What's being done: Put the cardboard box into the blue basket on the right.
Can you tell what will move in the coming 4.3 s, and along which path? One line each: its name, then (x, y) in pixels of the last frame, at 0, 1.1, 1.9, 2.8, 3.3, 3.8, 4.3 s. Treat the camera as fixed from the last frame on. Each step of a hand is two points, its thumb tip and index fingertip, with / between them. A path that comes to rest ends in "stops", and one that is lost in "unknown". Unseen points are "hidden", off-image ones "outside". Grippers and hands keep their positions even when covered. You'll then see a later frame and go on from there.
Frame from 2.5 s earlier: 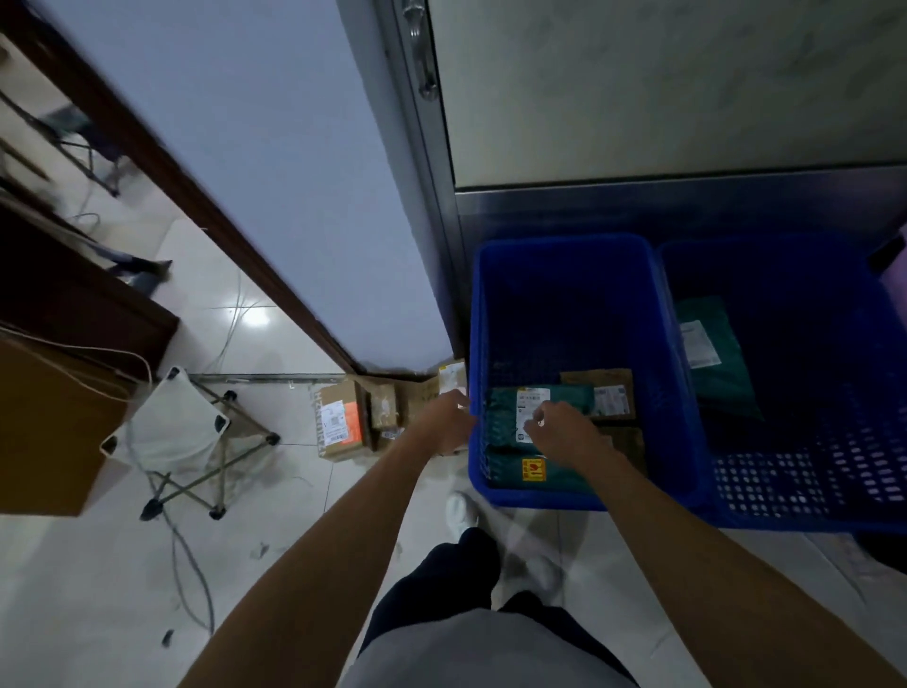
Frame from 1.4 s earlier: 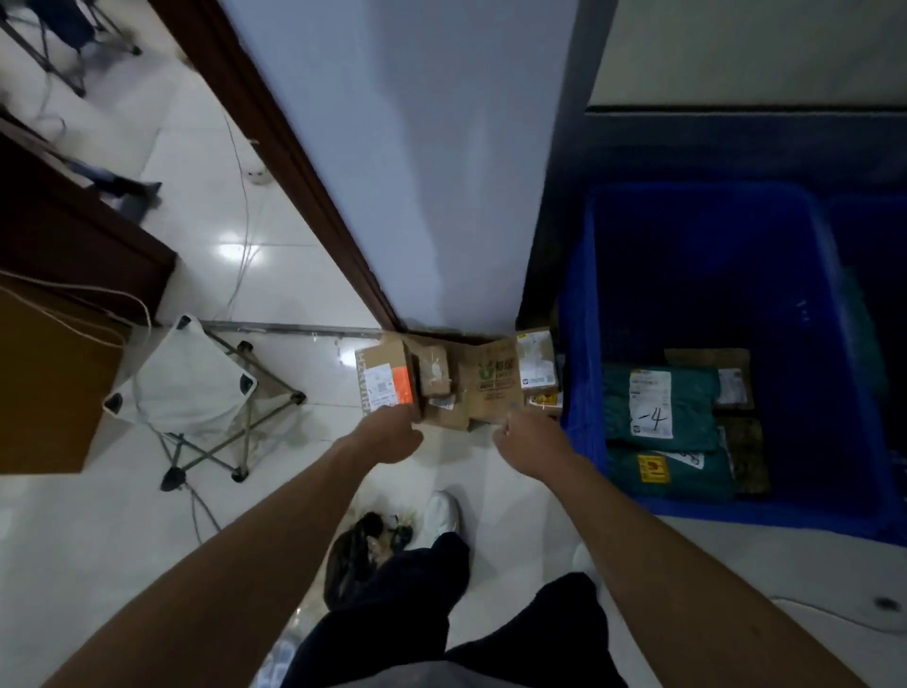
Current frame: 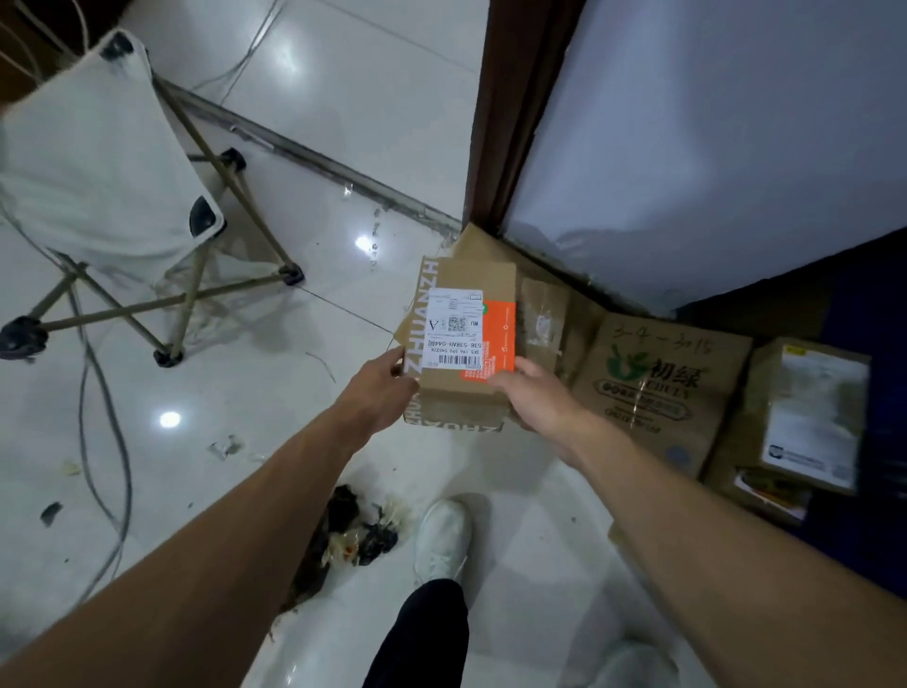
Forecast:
cardboard box with orange patch: (462, 340) hidden hidden hidden hidden outside outside

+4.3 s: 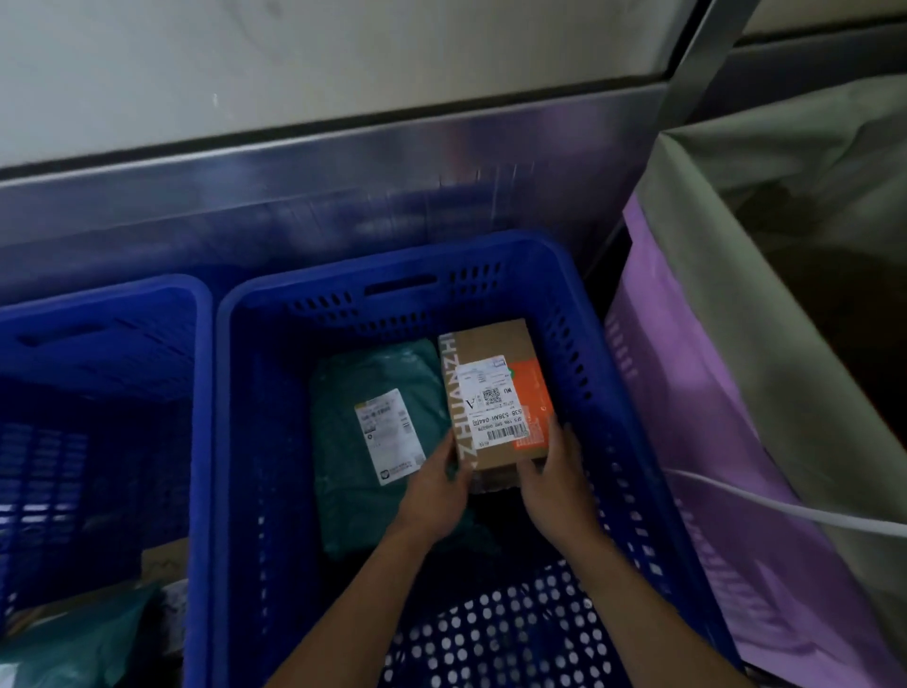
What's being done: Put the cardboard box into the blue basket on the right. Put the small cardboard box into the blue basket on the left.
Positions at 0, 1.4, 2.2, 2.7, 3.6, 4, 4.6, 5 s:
left hand: (477, 460)/(472, 419) (472, 489)/(450, 426) unknown
right hand: (523, 450)/(552, 406) (485, 531)/(494, 476) outside unknown

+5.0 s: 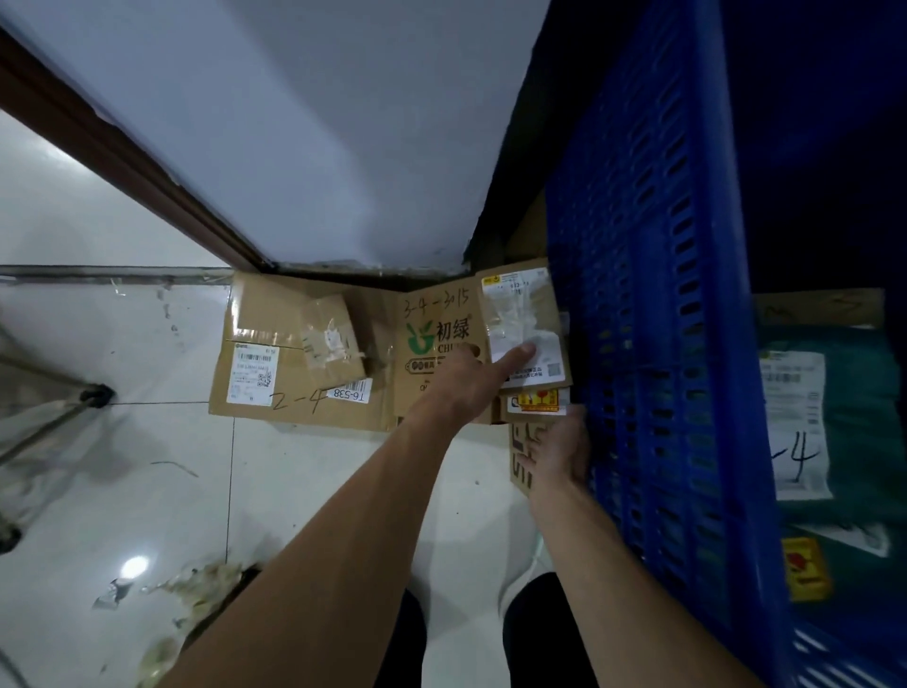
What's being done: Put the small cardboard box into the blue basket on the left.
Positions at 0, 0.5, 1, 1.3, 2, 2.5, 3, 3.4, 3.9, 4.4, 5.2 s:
small cardboard box with white label: (523, 326) (516, 346) (481, 382) (668, 444) outside outside outside outside outside outside (869, 472)
left hand: (532, 341)/(508, 363) (520, 374)/(507, 379) (504, 442)/(474, 433) (807, 672)/(603, 536) outside outside outside outside outside outside outside
right hand: (573, 411)/(539, 409) (554, 381)/(503, 404) (556, 417)/(513, 433) (851, 560)/(768, 569) outside outside outside outside outside outside outside

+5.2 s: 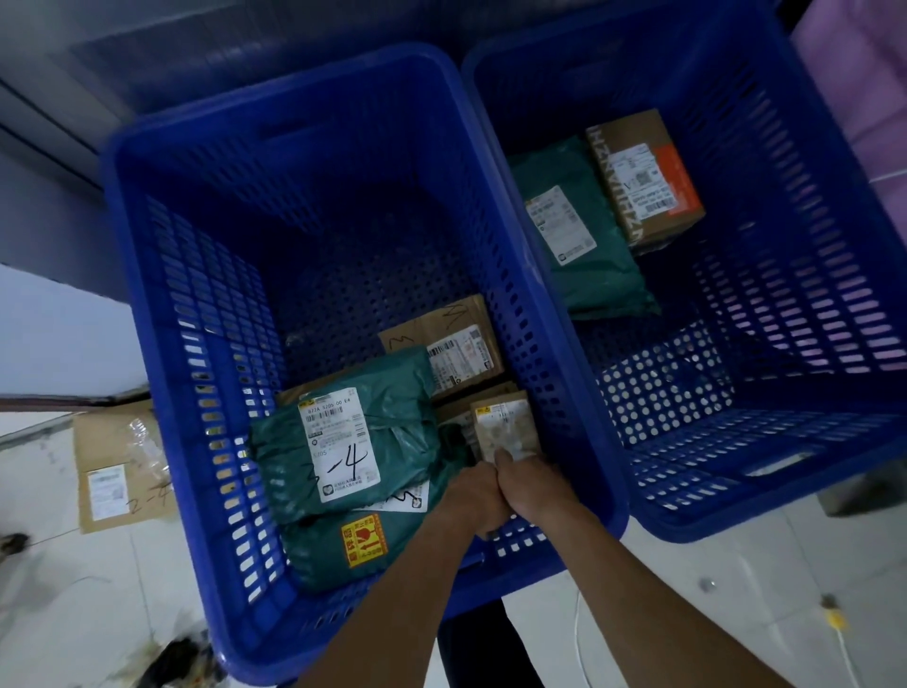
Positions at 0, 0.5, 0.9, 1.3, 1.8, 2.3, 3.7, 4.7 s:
small cardboard box with white label and yellow-red sticker: (229, 437) (229, 437) (229, 437) (229, 437) (229, 437) (223, 434) (12, 540) (227, 587)
left hand: (492, 512)/(494, 489) (485, 526)/(482, 511) (335, 523)/(334, 483) (7, 567)/(30, 561) (70, 529)/(99, 514) (188, 431)/(198, 394) outside/(14, 484) (182, 483)/(194, 385)
right hand: (501, 447)/(503, 470) (478, 453)/(496, 480) (342, 462)/(392, 470) (61, 497)/(105, 538) (85, 506)/(138, 493) (244, 457)/(263, 471) (42, 557)/(133, 532) (364, 602)/(378, 575)

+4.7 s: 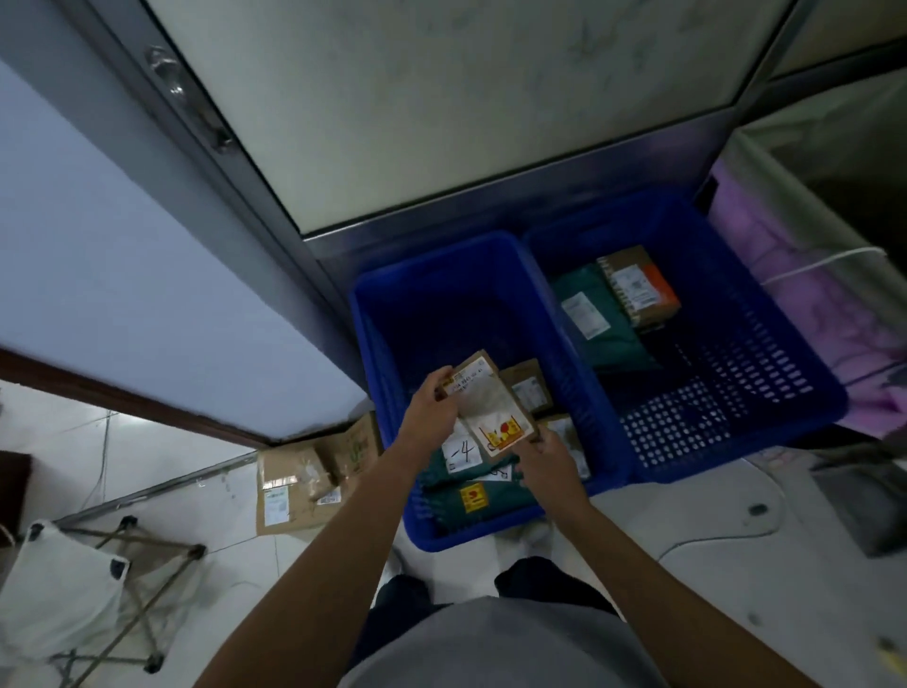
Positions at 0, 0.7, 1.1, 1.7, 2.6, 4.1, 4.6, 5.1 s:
small cardboard box with white label and yellow-red sticker: (486, 404) (563, 433) (563, 434) (576, 435) (569, 443) stops
left hand: (458, 391)/(452, 368) (547, 415)/(544, 398) (558, 432)/(530, 421) (564, 436)/(542, 403) (402, 411)/(396, 406) (304, 495)/(303, 495) (306, 501)/(307, 500) (288, 492)/(288, 489)
right hand: (513, 436)/(514, 436) (568, 451)/(596, 453) (550, 453)/(571, 451) (564, 457)/(576, 438) (427, 399)/(438, 401) (313, 489)/(326, 476) (306, 494)/(318, 488) (302, 488)/(315, 468)

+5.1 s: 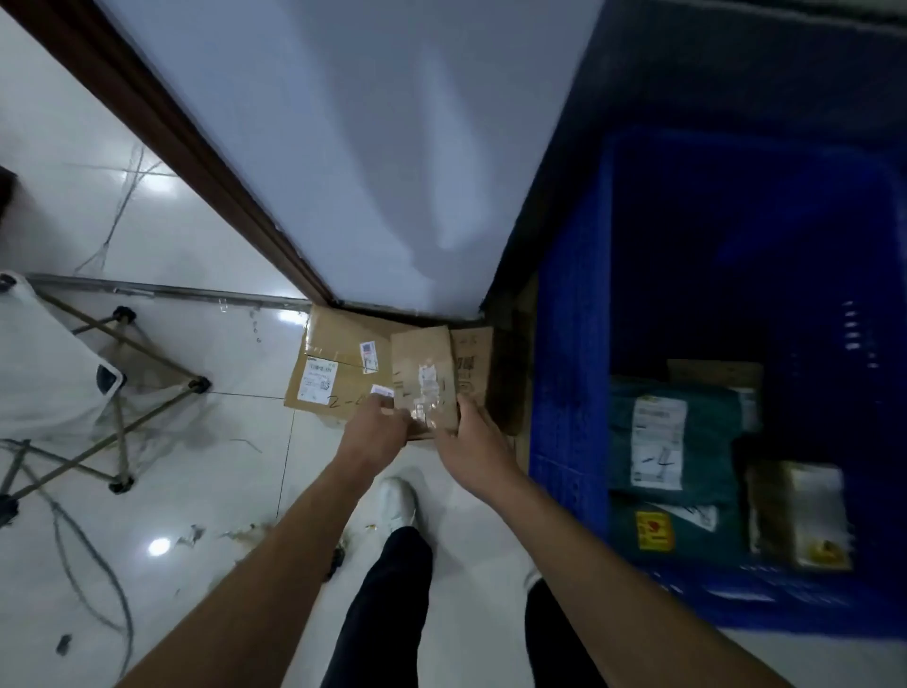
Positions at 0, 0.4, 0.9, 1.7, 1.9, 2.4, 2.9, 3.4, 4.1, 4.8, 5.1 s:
small taped brown cardboard box: (424, 379) (693, 379) outside outside outside outside (878, 400) (827, 406) (843, 407) outside outside
left hand: (407, 414)/(404, 409) (650, 411)/(631, 407) outside outside outside outside (879, 410)/(826, 400) (807, 425)/(782, 428) (812, 436)/(801, 450) (839, 467)/(811, 476) (779, 480)/(783, 501)
right hand: (434, 422)/(450, 392) (715, 441)/(703, 389) outside outside outside outside outside (835, 444)/(829, 421) (820, 459)/(815, 437) outside outside

